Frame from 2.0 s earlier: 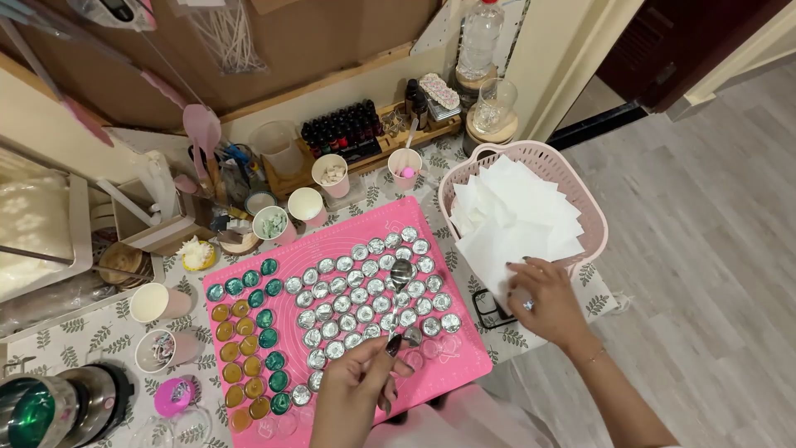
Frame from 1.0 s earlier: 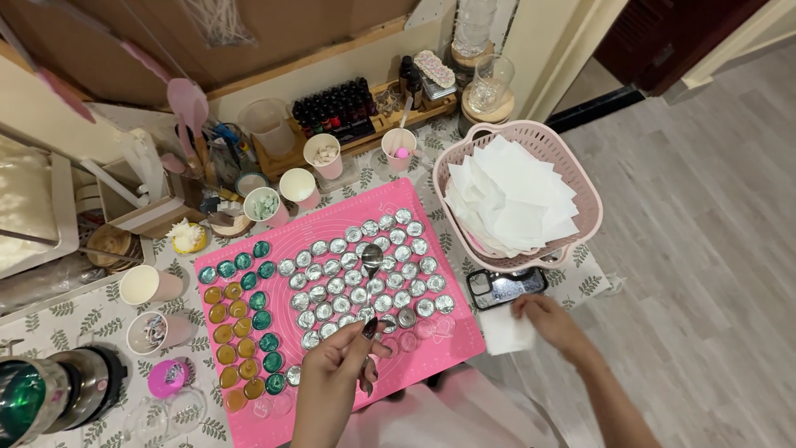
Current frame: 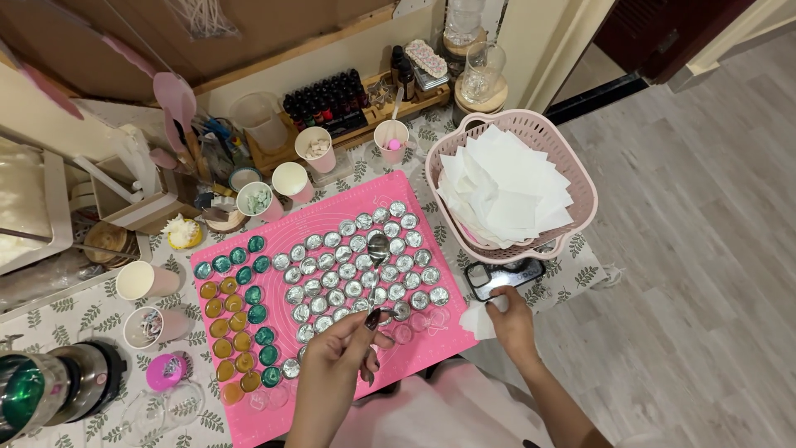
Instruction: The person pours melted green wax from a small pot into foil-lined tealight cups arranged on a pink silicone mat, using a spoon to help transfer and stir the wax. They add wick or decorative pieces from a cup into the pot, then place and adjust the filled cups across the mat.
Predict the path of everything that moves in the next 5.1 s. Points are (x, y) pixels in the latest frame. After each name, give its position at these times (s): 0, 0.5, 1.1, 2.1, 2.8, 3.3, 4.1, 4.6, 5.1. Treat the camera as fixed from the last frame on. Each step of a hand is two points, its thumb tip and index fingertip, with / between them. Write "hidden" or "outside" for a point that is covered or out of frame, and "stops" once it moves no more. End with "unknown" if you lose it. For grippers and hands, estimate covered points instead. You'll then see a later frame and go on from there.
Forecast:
metal spoon: (376, 276) (379, 276) (373, 283) (324, 291) (186, 382) (72, 363) (26, 374) (44, 393) (28, 367)
small steel melting pot with wire handle: (25, 395) (25, 395) (25, 395) (25, 395) (25, 395) (25, 395) (66, 377) (75, 370) (75, 375)
left hand: (368, 327)/(385, 318) (368, 327)/(384, 318) (364, 334)/(380, 324) (336, 336)/(352, 328) (175, 447)/(186, 423) outside outside outside/(119, 443) outside/(119, 444)
right hand: (491, 305)/(495, 294) (499, 306)/(500, 288) (499, 304)/(496, 296) (439, 326)/(437, 321) (253, 387)/(247, 382) (103, 362)/(112, 344) (39, 366)/(40, 359) (58, 387)/(59, 378) (48, 365)/(47, 357)

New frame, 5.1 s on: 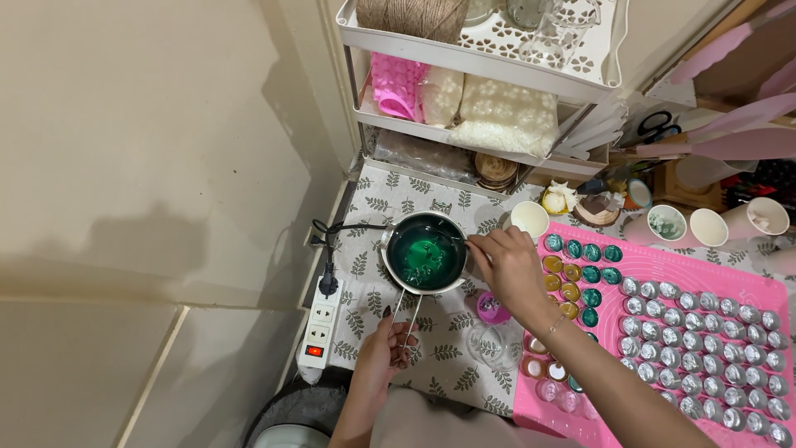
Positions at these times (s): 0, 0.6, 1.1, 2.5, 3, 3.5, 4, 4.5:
metal spoon: (453, 238) (445, 274) (448, 263) (448, 286) (448, 284) (450, 281) (458, 272) (530, 310)
right hand: (471, 250)/(472, 242) (464, 285)/(462, 275) (470, 275)/(467, 265) (479, 295)/(474, 283) (485, 291)/(479, 287) (488, 286)/(480, 293) (500, 280)/(489, 286) (573, 324)/(563, 328)

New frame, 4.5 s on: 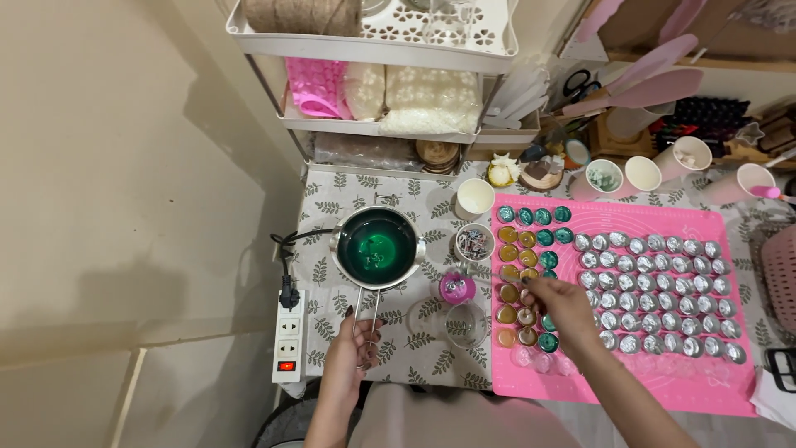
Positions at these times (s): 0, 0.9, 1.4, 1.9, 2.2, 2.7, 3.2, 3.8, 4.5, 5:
metal spoon: (490, 279) (413, 251) (396, 273) (388, 281) (385, 280) (389, 277) (392, 275) (399, 268) (489, 280) (478, 265)
right hand: (531, 284)/(523, 290) (441, 257)/(439, 250) (417, 280)/(414, 273) (412, 288)/(410, 282) (412, 292)/(408, 285) (420, 286)/(417, 284) (426, 278)/(428, 299) (433, 275)/(424, 284) (525, 295)/(518, 305) (517, 285)/(515, 281)

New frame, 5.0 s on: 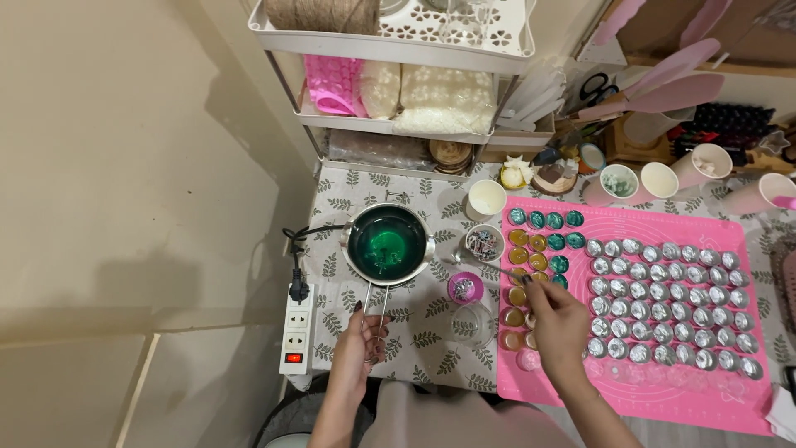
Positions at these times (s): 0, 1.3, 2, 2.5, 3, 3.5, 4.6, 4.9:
metal spoon: (493, 266) (409, 274) (407, 269) (407, 268) (407, 269) (411, 260) (409, 268) (412, 272)
right hand: (532, 288)/(530, 285) (437, 280)/(433, 272) (442, 267)/(435, 284) (442, 264)/(433, 277) (444, 266)/(434, 277) (442, 262)/(437, 269) (432, 272)/(428, 265) (439, 273)/(434, 266)

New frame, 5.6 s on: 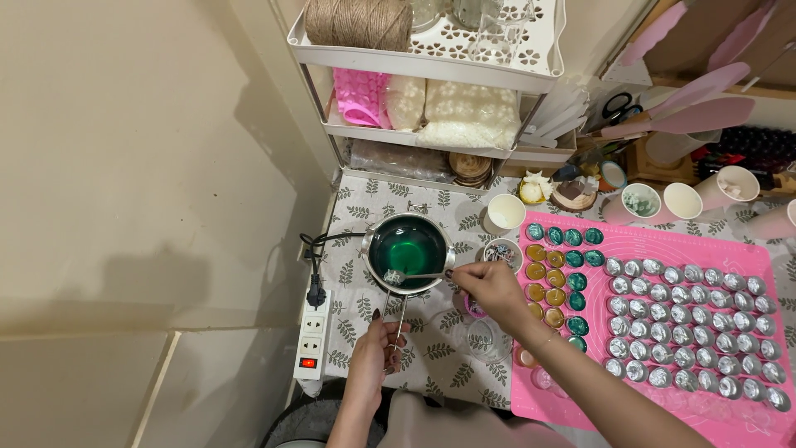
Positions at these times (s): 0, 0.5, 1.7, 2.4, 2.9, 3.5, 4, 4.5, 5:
metal spoon: (422, 276) (421, 276) (522, 300) (511, 277) (430, 265) (426, 284) (425, 281) (428, 278) (428, 270)
right hand: (455, 276)/(448, 280) (456, 276)/(449, 285) (565, 316)/(555, 321) (555, 300)/(543, 308) (450, 268)/(449, 261) (453, 287)/(450, 276) (457, 281)/(455, 276) (464, 271)/(460, 281) (462, 269)/(457, 278)

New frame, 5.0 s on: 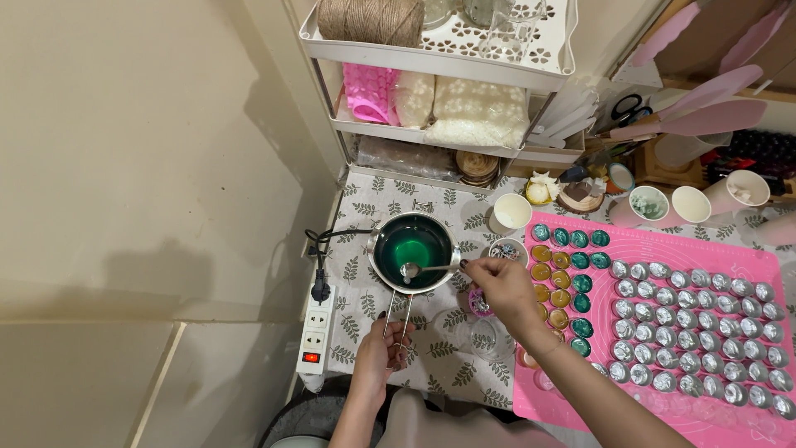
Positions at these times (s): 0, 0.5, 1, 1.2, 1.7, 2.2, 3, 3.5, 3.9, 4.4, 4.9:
metal spoon: (435, 268) (441, 261) (429, 268) (421, 271) (416, 274) (419, 274) (421, 267) (522, 282) (508, 303) (463, 255) (435, 234)
right hand: (470, 267)/(465, 277) (463, 262)/(464, 257) (447, 265)/(451, 267) (441, 268)/(446, 270) (439, 277)/(439, 273) (446, 273)/(444, 275) (458, 270)/(451, 284) (560, 299)/(547, 309) (527, 323)/(530, 317) (499, 258)/(496, 261) (458, 229)/(464, 236)

